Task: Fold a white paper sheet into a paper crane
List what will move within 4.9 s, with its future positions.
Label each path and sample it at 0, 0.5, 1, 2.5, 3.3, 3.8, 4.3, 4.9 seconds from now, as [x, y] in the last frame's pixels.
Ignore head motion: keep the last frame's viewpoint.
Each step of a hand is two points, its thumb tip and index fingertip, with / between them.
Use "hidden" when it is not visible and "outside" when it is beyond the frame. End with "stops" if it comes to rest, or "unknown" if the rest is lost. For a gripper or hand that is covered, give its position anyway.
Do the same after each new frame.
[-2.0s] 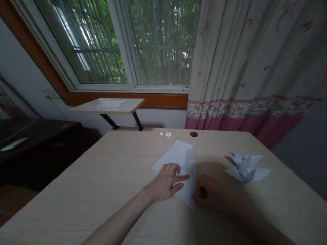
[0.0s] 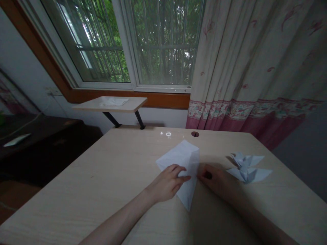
white paper sheet: [183, 167] [184, 166] [185, 165] [184, 159] [181, 161] stops
left hand: [181, 183]/[193, 179] [186, 186]/[190, 179] [186, 188]/[191, 182] [180, 170]/[178, 175] [172, 161]/[171, 166] [173, 161]/[170, 164] [180, 174]/[186, 170] [185, 177]/[187, 174]
right hand: [201, 175]/[205, 179] [202, 175]/[203, 178] [205, 173]/[195, 166] [201, 175]/[196, 175] [199, 173]/[199, 176] [199, 174]/[199, 176] [201, 172]/[200, 175] [202, 176]/[192, 169]

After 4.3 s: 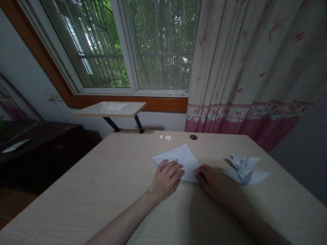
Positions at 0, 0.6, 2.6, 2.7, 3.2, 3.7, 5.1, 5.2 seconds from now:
white paper sheet: [179, 163] [180, 165] [192, 172] [192, 173] stops
left hand: [179, 177]/[184, 173] [184, 180]/[186, 177] [183, 185]/[186, 177] [184, 187]/[186, 177] [186, 194]/[186, 175] [185, 195]/[186, 175] [180, 183]/[178, 175] [180, 184]/[178, 176]
right hand: [200, 174]/[199, 178] [200, 179]/[191, 172] [199, 194]/[191, 194] [199, 194]/[192, 196] [197, 184]/[196, 188] [193, 180]/[196, 184] stops

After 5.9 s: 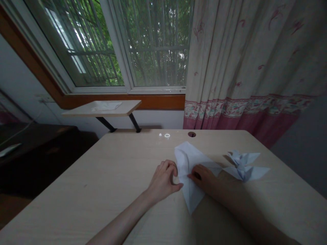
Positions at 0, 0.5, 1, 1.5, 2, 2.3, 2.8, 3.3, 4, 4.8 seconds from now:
left hand: [180, 186]/[176, 177] [182, 195]/[178, 167] [186, 207]/[179, 163] [188, 216]/[182, 164] [190, 216]/[182, 166] [181, 181]/[178, 164] [175, 174]/[175, 162] [177, 179]/[173, 160] [178, 179]/[177, 158] [179, 176]/[181, 177]
right hand: [191, 175]/[193, 178] [190, 175]/[193, 178] [191, 175]/[194, 179] [191, 175]/[194, 179] [191, 175]/[194, 179] [191, 175]/[194, 179] [190, 175]/[193, 179] [191, 175]/[193, 178] [192, 175]/[193, 179] [195, 174]/[188, 169]

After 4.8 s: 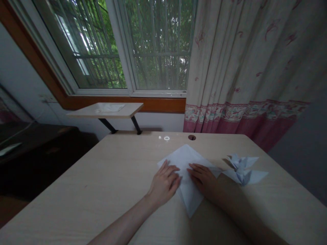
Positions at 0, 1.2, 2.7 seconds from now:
white paper sheet: [189, 173] [181, 167] [181, 161]
left hand: [179, 178]/[181, 180] [165, 172]/[174, 165] [171, 172]/[173, 173]
right hand: [195, 176]/[187, 172] [191, 183]/[184, 174] [196, 177]/[192, 175]

